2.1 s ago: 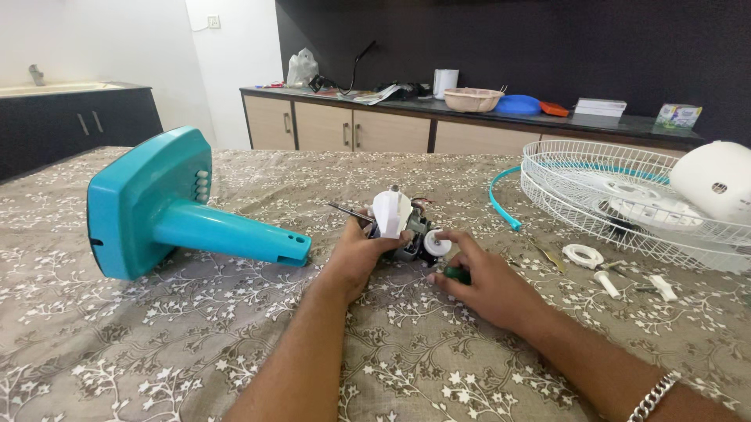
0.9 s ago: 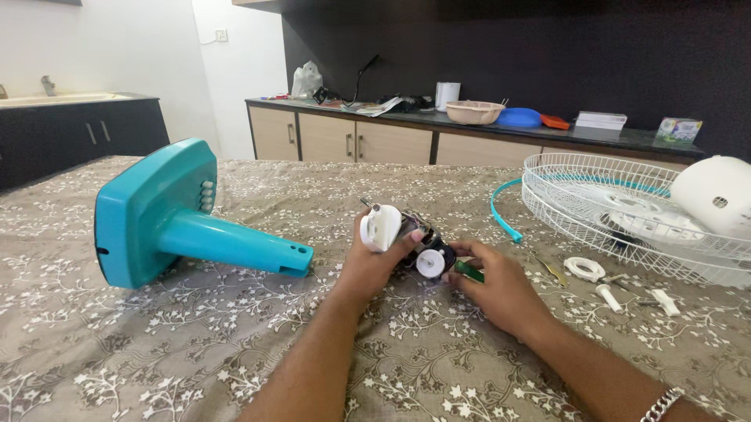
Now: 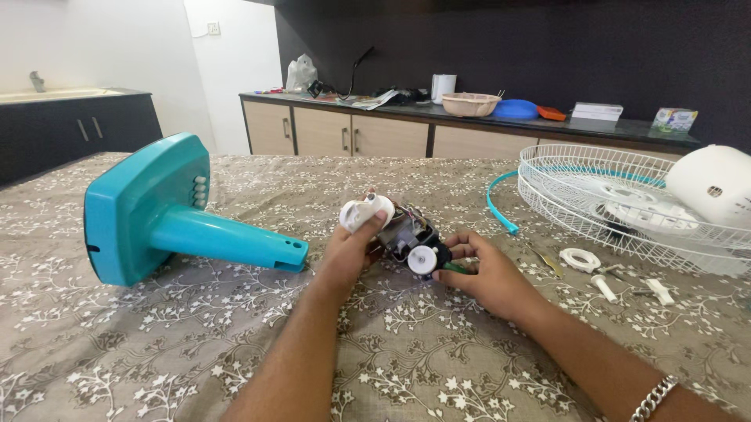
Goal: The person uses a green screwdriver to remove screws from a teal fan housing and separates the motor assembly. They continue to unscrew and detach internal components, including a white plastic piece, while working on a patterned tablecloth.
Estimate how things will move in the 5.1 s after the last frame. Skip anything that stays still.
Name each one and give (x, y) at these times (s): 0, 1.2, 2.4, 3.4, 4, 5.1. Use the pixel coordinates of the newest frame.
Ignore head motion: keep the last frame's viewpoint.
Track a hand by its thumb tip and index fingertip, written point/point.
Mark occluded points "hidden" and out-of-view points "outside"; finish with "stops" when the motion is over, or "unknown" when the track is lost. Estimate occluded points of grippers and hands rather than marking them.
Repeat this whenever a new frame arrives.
fan motor assembly with white plastic bracket: (405, 234) (388, 236) (421, 233) (406, 237) (410, 234) (412, 234)
green screwdriver: (455, 268) (443, 278) (447, 269) (438, 220) (437, 241) (440, 249)
left hand: (379, 214)/(384, 208) (392, 227)/(367, 219) (409, 238)/(389, 218) (402, 272)/(397, 218) (403, 254)/(393, 221) (402, 251)/(396, 222)
right hand: (435, 277)/(441, 249) (423, 285)/(419, 263) (423, 273)/(433, 273) (455, 209)/(452, 222) (440, 239)/(438, 241) (431, 251)/(438, 253)

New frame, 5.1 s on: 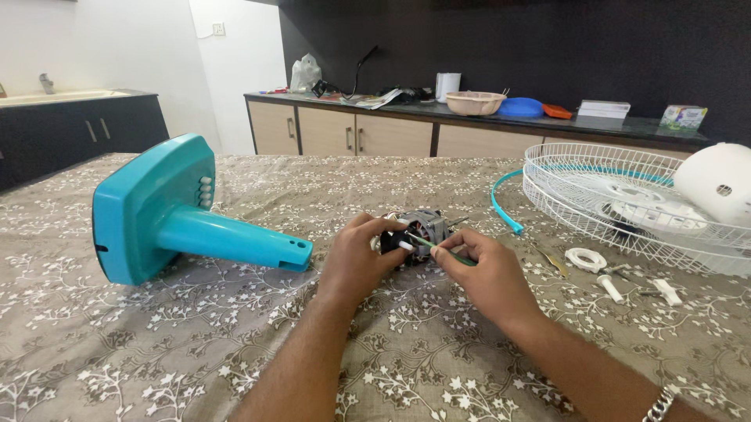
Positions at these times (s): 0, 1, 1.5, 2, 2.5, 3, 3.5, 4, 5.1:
green screwdriver: (446, 251) (432, 236) (432, 243) (440, 252) (442, 251) stops
right hand: (437, 253)/(444, 255) (429, 243)/(431, 233) (437, 252)/(432, 257) (436, 251)/(441, 266) (440, 248)/(444, 258) (433, 245)/(442, 262) (439, 244)/(443, 264) (437, 244)/(443, 262) (428, 252)/(443, 244)

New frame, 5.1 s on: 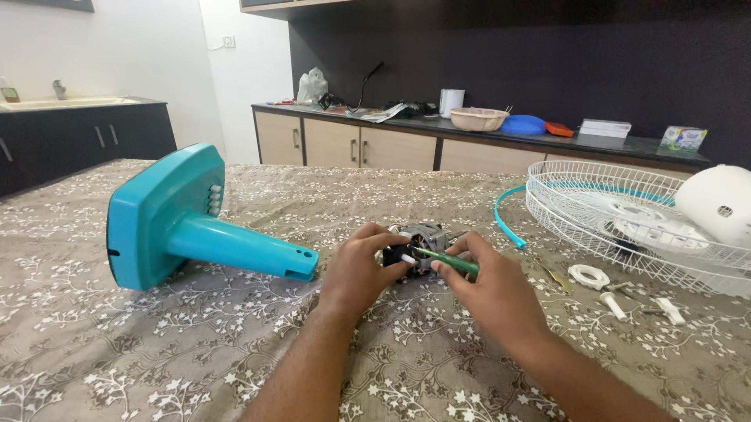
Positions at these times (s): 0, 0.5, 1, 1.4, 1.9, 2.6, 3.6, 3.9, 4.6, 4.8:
green screwdriver: (446, 259) (448, 261) (447, 264) (448, 262) (447, 260) (453, 261) (476, 225) (467, 225) (469, 232) (455, 242)
left hand: (408, 267)/(406, 239) (409, 267)/(406, 238) (404, 267)/(405, 238) (409, 276)/(407, 240) (408, 285)/(401, 237) (412, 269)/(384, 236) (424, 288)/(409, 237) (394, 289)/(402, 244) (394, 269)/(385, 237) (413, 266)/(394, 232)
right hand: (435, 265)/(449, 257) (440, 262)/(450, 276) (437, 263)/(445, 280) (440, 261)/(449, 271) (441, 264)/(449, 271) (451, 263)/(453, 274) (481, 210)/(467, 228) (468, 211)/(458, 229) (465, 229)/(454, 234) (454, 243)/(443, 242)

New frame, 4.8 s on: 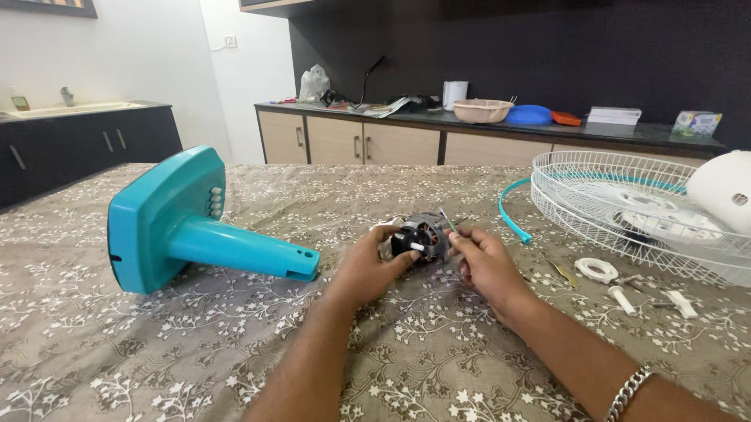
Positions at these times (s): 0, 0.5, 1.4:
green screwdriver: (456, 236) (431, 272) (436, 275)
left hand: (414, 261)/(395, 228) (396, 259)/(395, 229) (408, 280)/(407, 230)
right hand: (455, 237)/(444, 236) (428, 271)/(420, 269) (425, 276)/(427, 269)

